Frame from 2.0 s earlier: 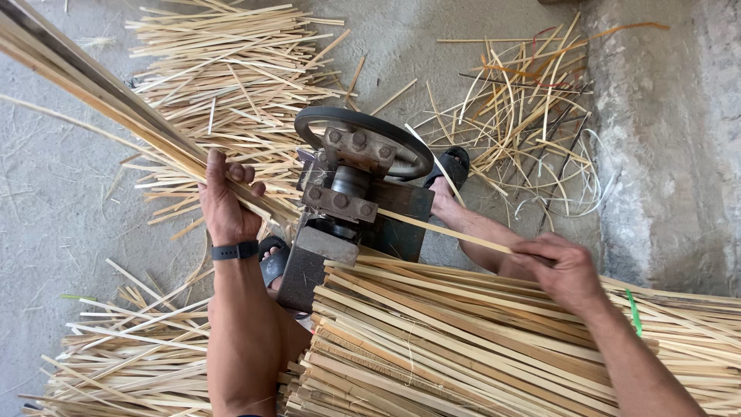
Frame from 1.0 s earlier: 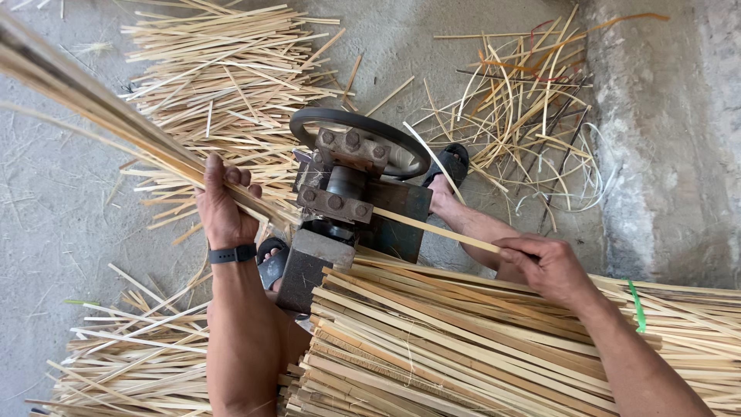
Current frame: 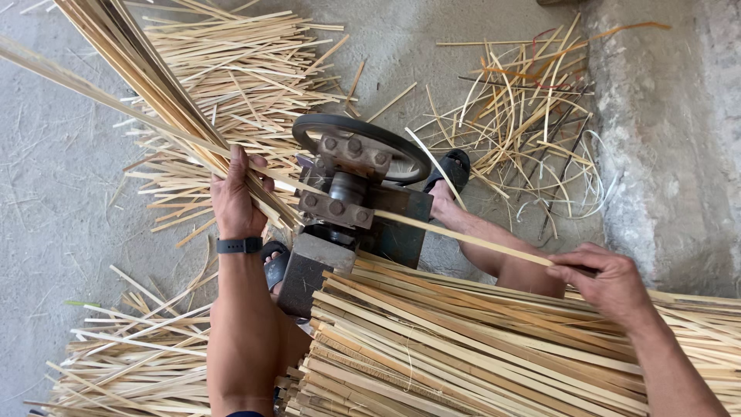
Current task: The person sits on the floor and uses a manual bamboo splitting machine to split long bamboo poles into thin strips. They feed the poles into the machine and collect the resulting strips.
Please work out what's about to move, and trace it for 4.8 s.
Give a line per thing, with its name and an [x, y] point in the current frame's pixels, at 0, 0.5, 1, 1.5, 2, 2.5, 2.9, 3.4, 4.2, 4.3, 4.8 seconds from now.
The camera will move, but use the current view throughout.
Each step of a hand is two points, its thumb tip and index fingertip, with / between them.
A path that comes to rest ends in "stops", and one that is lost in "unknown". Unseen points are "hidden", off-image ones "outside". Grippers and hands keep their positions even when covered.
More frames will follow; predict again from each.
thick bunch of split bamboo strips: [174, 107] [141, 118] [167, 131] [181, 128] [183, 120] [186, 120] [136, 131] [185, 120] [170, 126] [184, 119] [142, 128]
thin bamboo strip: [498, 248] [417, 225] [121, 133] hidden hidden hidden hidden hidden hidden hidden hidden
thin bamboo strip: hidden hidden hidden hidden [475, 239] [138, 128] hidden hidden hidden hidden hidden
thin bamboo strip: hidden hidden hidden hidden hidden hidden [512, 251] [286, 187] hidden hidden hidden
thin bamboo strip: hidden hidden hidden hidden hidden hidden hidden hidden [427, 225] [245, 162] hidden
left hand: [232, 153]/[239, 155] [211, 161]/[221, 162] [214, 156]/[226, 163] [246, 160]/[244, 155] [260, 168]/[248, 158] [248, 158]/[251, 153] [217, 158]/[232, 169] [254, 164]/[255, 159] [240, 165]/[234, 153] [252, 160]/[245, 147] [212, 156]/[222, 155]
right hand: [553, 274]/[550, 265] [501, 285]/[503, 259] [504, 298]/[505, 293] [526, 303]/[525, 290] [507, 263]/[498, 248] [520, 293]/[522, 283] [546, 274]/[546, 266] [496, 289]/[499, 280] [495, 283]/[500, 262] [496, 291]/[495, 281] [554, 271]/[551, 260]

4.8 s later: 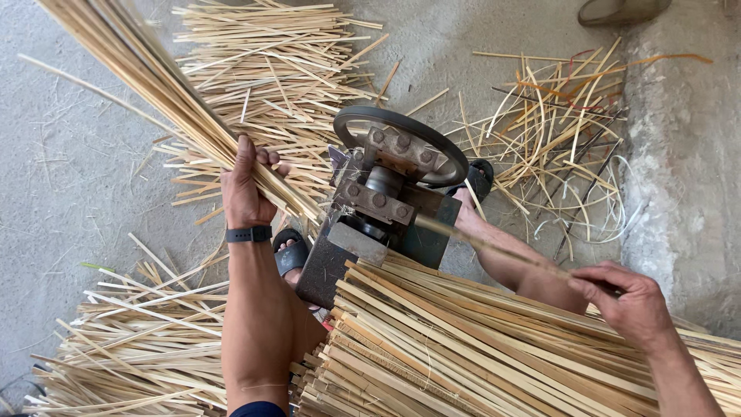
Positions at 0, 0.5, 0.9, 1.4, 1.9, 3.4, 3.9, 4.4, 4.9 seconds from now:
thick bunch of split bamboo strips: [179, 107] [218, 105] [214, 124] [52, 367] hidden hidden hidden hidden hidden
fanned bunch of split bamboo strips: hidden hidden hidden hidden hidden [222, 118] [246, 105] [202, 111] [222, 108]
thin bamboo strip: [521, 259] [417, 220] [185, 123] hidden hidden hidden hidden hidden hidden
thin bamboo strip: hidden hidden hidden hidden hidden [494, 247] [301, 153] hidden hidden
thin bamboo strip: hidden hidden hidden hidden hidden hidden hidden [509, 250] [326, 171]
left hand: [244, 141]/[252, 141] [288, 157]/[277, 142] [256, 150]/[263, 147] [139, 358]/[136, 365] [184, 281]/[129, 293] [260, 139]/[272, 132] [294, 141]/[308, 148] [250, 146]/[270, 141] [282, 144]/[300, 149]
right hand: [570, 288]/[566, 276] [509, 292]/[514, 268] [504, 284]/[507, 278] unknown

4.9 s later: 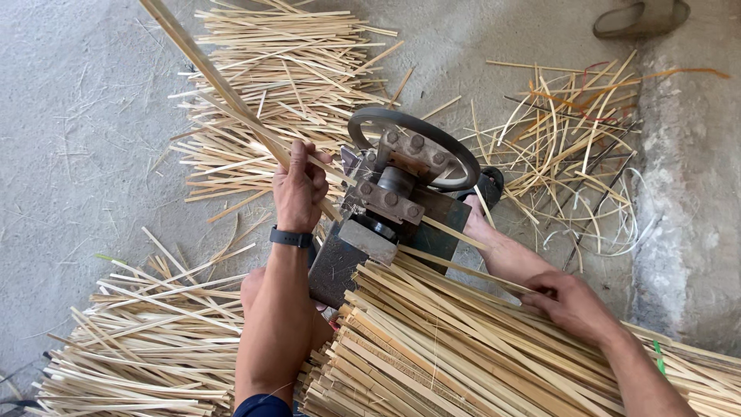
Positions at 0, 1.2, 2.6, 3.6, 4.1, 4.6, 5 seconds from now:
fanned bunch of split bamboo strips: [237, 107] [223, 107] [263, 98] [271, 101] [232, 105] [238, 106] [240, 101]
thin bamboo strip: hidden hidden hidden [447, 236] [198, 125] hidden hidden
thin bamboo strip: hidden hidden hidden hidden [532, 278] [197, 120] [198, 119]
left hand: [294, 145]/[312, 151] [259, 144]/[281, 149] [304, 148]/[310, 151] [305, 149]/[309, 154] [270, 143]/[277, 155] [277, 145]/[281, 157] [281, 148]/[285, 158]
right hand: [528, 302]/[529, 290] [586, 307]/[586, 302] [526, 298]/[534, 285] [523, 313]/[524, 294] [580, 314]/[576, 305] [586, 317]/[592, 318] [580, 322]/[589, 327]

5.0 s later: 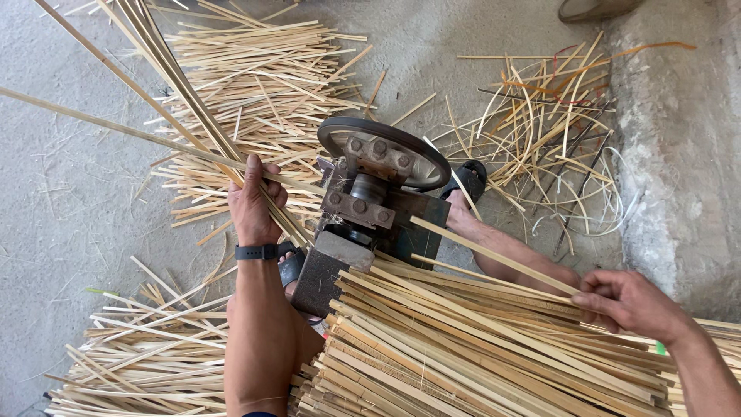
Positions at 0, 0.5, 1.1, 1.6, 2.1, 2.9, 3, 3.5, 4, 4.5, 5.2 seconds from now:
fanned bunch of split bamboo strips: [203, 118] [169, 128] [158, 130] [215, 121] [183, 121] [167, 134] [178, 122] [211, 123] [215, 124] [226, 121] [228, 118]
thin bamboo strip: [533, 273] [438, 234] hidden hidden hidden hidden hidden hidden hidden hidden hidden
thin bamboo strip: [521, 287] [483, 272] [471, 244] [164, 125] hidden hidden hidden hidden hidden hidden hidden
thin bamboo strip: hidden hidden hidden [507, 271] [462, 240] hidden hidden hidden hidden hidden hidden
thin bamboo strip: hidden hidden hidden hidden hidden [485, 248] [455, 237] [159, 143] hidden hidden hidden
thin bamboo strip: hidden hidden hidden hidden hidden hidden hidden [500, 282] [461, 241] [169, 136] [174, 133]
left hand: [250, 160]/[257, 170] [224, 163]/[241, 167] [220, 160]/[240, 159] [265, 155]/[270, 159] [237, 161]/[251, 161] [226, 161]/[240, 165] [241, 161]/[248, 166] [256, 160]/[263, 164] [265, 164]/[265, 159] [273, 161]/[272, 156] [275, 160]/[274, 157]
right hand: [571, 301]/[580, 305] [539, 289]/[537, 285] [514, 270]/[509, 260] [547, 289]/[544, 287] [512, 271]/[510, 256] [520, 275]/[518, 257] [518, 282]/[517, 256] [539, 297]/[533, 292] [517, 272]/[512, 262] [505, 306]/[503, 292] [514, 293]/[511, 282]

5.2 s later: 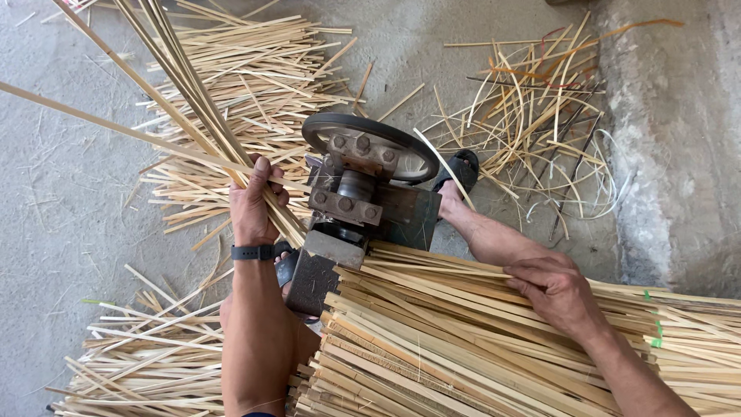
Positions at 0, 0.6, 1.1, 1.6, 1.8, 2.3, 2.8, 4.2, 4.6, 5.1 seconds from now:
fanned bunch of split bamboo strips: [211, 122] [193, 124] [213, 125] [208, 126] [172, 133] [227, 124] [174, 134] [214, 123] [169, 133] [213, 121]
thin bamboo strip: hidden [445, 229] [155, 136] [153, 139] hidden hidden hidden hidden hidden hidden
thin bamboo strip: hidden hidden hidden [506, 264] [496, 247] [311, 190] hidden hidden hidden hidden
thin bamboo strip: hidden hidden hidden hidden hidden hidden hidden hidden [538, 252] [300, 189]
left hand: [261, 162]/[260, 159] [246, 164]/[248, 163] [257, 160]/[261, 161] [249, 158]/[253, 161] [219, 164]/[231, 163] [268, 159]/[272, 165] [226, 161]/[237, 168] [263, 163]/[262, 162] [224, 161]/[234, 170] [265, 164]/[264, 163]
right hand: [508, 285]/[505, 274] [488, 263]/[488, 241] [515, 277]/[513, 270] [527, 275]/[522, 269] [525, 264]/[520, 259] [503, 273]/[504, 261] [511, 261]/[509, 251] [513, 278]/[514, 272] [541, 264]/[538, 253] [518, 284]/[515, 278]

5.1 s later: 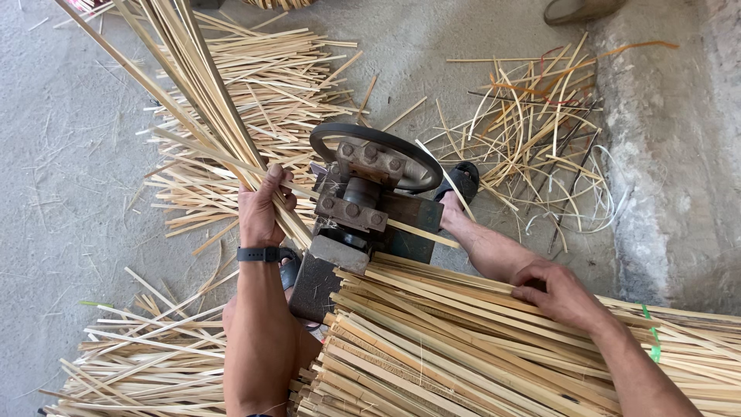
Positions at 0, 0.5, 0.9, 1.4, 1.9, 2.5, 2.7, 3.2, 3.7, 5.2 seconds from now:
fanned bunch of split bamboo strips: [226, 122] [199, 127] [211, 125] [217, 123] [177, 131] [211, 120] [204, 121] [165, 127] [220, 124] [194, 127]
thin bamboo strip: [307, 191] [155, 146] hidden hidden hidden hidden hidden hidden hidden hidden
thin bamboo strip: hidden [522, 275] [479, 249] [159, 147] hidden hidden hidden hidden hidden hidden
thin bamboo strip: hidden hidden hidden [505, 271] [471, 245] [165, 136] [165, 141] hidden hidden hidden
thin bamboo strip: hidden hidden hidden hidden hidden hidden hidden [501, 253] [287, 184] hidden
left hand: [275, 166]/[273, 165] [242, 160]/[248, 165] [268, 167]/[260, 154] [269, 166]/[264, 156] [243, 166]/[242, 158] [268, 164]/[260, 153] [263, 163]/[253, 154] [229, 164]/[236, 154] [275, 167]/[264, 154] [247, 165]/[249, 155]
right hand: [518, 292]/[516, 287] [543, 286]/[539, 279] [511, 277]/[510, 259] [531, 282]/[527, 274] [506, 276]/[503, 258] [538, 299]/[537, 290] [550, 307]/[552, 294] [544, 278]/[546, 272] [516, 301]/[513, 294] [555, 292]/[553, 282]

